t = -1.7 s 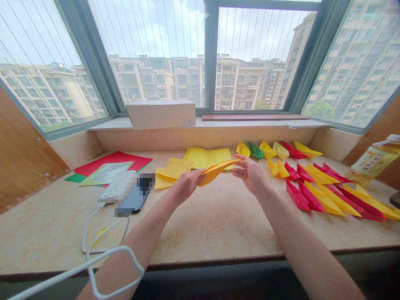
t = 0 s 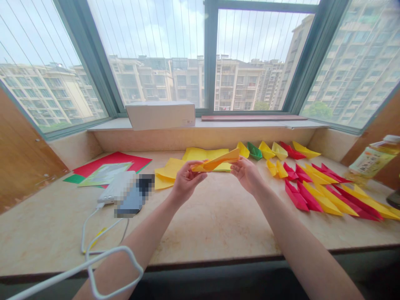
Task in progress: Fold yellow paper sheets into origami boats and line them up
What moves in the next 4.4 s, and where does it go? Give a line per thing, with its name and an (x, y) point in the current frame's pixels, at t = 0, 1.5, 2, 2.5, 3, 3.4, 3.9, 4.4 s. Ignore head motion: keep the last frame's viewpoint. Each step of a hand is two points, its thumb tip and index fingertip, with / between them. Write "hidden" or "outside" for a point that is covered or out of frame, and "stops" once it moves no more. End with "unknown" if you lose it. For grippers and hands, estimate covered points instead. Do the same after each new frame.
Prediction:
folded yellow paper: (219, 161) (230, 174) (222, 170) (216, 172) (222, 170) (226, 169) (231, 176) (225, 175)
left hand: (206, 174)/(202, 165) (212, 187)/(218, 175) (202, 179)/(209, 171) (200, 176)/(206, 173) (205, 181)/(215, 170) (205, 177)/(212, 169) (211, 191)/(220, 179) (209, 180)/(213, 179)
right hand: (236, 161)/(235, 157) (236, 163)/(232, 157) (235, 163)/(232, 161) (235, 162)/(231, 165) (240, 161)/(233, 162) (238, 159)/(233, 160) (239, 158)/(234, 159) (236, 159)/(239, 152)

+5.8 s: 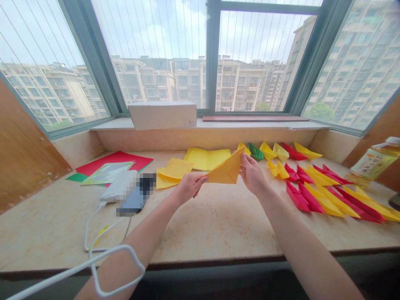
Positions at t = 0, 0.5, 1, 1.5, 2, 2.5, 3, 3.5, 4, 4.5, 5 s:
folded yellow paper: (227, 170) (221, 168) (216, 175) (216, 170) (216, 177) (212, 170) (207, 166) (208, 168) (211, 163) (217, 170) (217, 175)
left hand: (209, 178)/(201, 189) (209, 180)/(210, 167) (214, 183)/(211, 166) (210, 172)/(212, 170) (216, 181)/(214, 181) (214, 176)/(214, 181) (208, 174)/(211, 183) (208, 176)/(210, 184) (202, 168)/(205, 178) (207, 176)/(208, 187) (204, 176)/(203, 191)
right hand: (241, 154)/(235, 153) (235, 159)/(225, 156) (218, 174)/(212, 167) (223, 168)/(218, 161) (220, 169)/(223, 162) (218, 169)/(219, 179) (217, 173)/(220, 190) (219, 173)/(220, 193) (216, 175)/(220, 198) (223, 168)/(217, 184) (233, 163)/(229, 185)

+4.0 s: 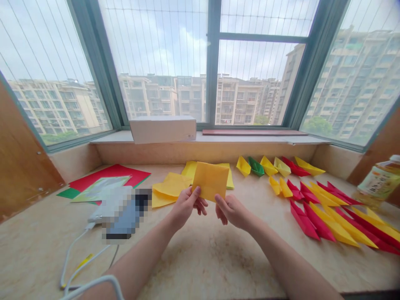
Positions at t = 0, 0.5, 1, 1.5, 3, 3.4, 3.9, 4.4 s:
folded yellow paper: (210, 181) (216, 189) (217, 195) (216, 196) (213, 189) stops
left hand: (201, 187)/(204, 198) (206, 196)/(207, 207) (202, 196)/(201, 213) (202, 191)/(202, 210) (206, 198)/(207, 189) (202, 192)/(207, 187) (203, 191)/(208, 192) (203, 191)/(199, 178)
right hand: (215, 195)/(220, 221) (223, 188)/(216, 205) (233, 183)/(229, 207) (233, 181)/(226, 202) (225, 186)/(220, 186) (227, 184)/(221, 187) (227, 185)/(224, 188) (225, 185)/(227, 176)

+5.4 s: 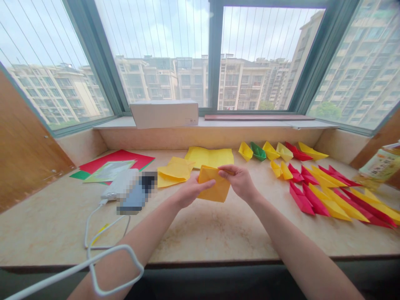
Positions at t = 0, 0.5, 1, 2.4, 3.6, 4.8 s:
folded yellow paper: (214, 183) (215, 183) (215, 183) (223, 158) (220, 170) (206, 170)
left hand: (216, 182)/(219, 177) (215, 180)/(218, 176) (213, 175)/(218, 176) (204, 165)/(208, 166) (215, 175)/(218, 174) (209, 169)/(214, 171)
right hand: (219, 172)/(219, 169) (221, 169)/(220, 181) (227, 165)/(223, 183) (230, 165)/(227, 163) (228, 163)/(225, 166) (218, 179)/(210, 165)

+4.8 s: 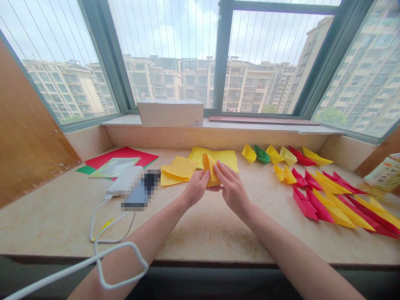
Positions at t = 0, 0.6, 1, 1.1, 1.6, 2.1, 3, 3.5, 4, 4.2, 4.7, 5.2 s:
folded yellow paper: (211, 170) (211, 167) (210, 167) (211, 167) (214, 170) (211, 172) (223, 191) (224, 201) (224, 197) (221, 185) (213, 171) (212, 168)
left hand: (214, 169)/(219, 171) (211, 168)/(215, 167) (210, 168)/(214, 167) (211, 168)/(215, 168) (212, 171)/(215, 170) (211, 175)/(215, 174) (224, 196)/(224, 198) (224, 204)/(226, 211) (225, 199)/(228, 201) (222, 183)/(220, 175) (210, 169)/(202, 160) (211, 173)/(210, 174)
right hand: (223, 179)/(216, 166) (222, 176)/(223, 160) (225, 172)/(220, 164) (226, 173)/(220, 164) (226, 172)/(215, 173) (222, 177)/(217, 185) (225, 176)/(213, 185) (222, 183)/(211, 182) (221, 176)/(213, 181) (228, 169)/(220, 170) (222, 175)/(221, 170) (226, 177)/(223, 170)

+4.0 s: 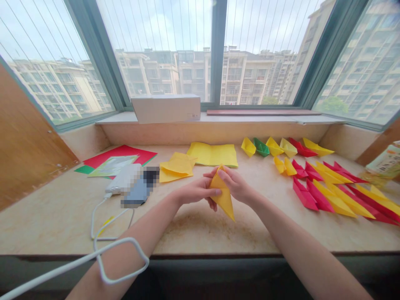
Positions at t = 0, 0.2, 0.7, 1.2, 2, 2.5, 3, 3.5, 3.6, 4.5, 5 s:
folded yellow paper: (222, 192) (219, 180) (210, 166) (209, 163) (211, 162) (215, 164) (216, 165) (217, 165) (217, 165) (219, 171) (218, 171)
left hand: (223, 193)/(226, 195) (220, 177)/(218, 169) (208, 164)/(200, 155) (208, 168)/(208, 169) (209, 166)/(209, 167) (211, 168)/(210, 166) (214, 170)/(211, 167) (215, 168)/(211, 168) (215, 168)/(212, 169) (215, 173)/(216, 175) (215, 171)/(216, 173)
right hand: (219, 171)/(211, 176) (225, 164)/(218, 165) (220, 170)/(220, 165) (224, 171)/(221, 164) (225, 165)/(223, 160) (222, 169)/(221, 167) (221, 167)/(223, 166) (224, 164)/(221, 164) (226, 163)/(220, 172) (230, 163)/(227, 182) (235, 160)/(232, 183)

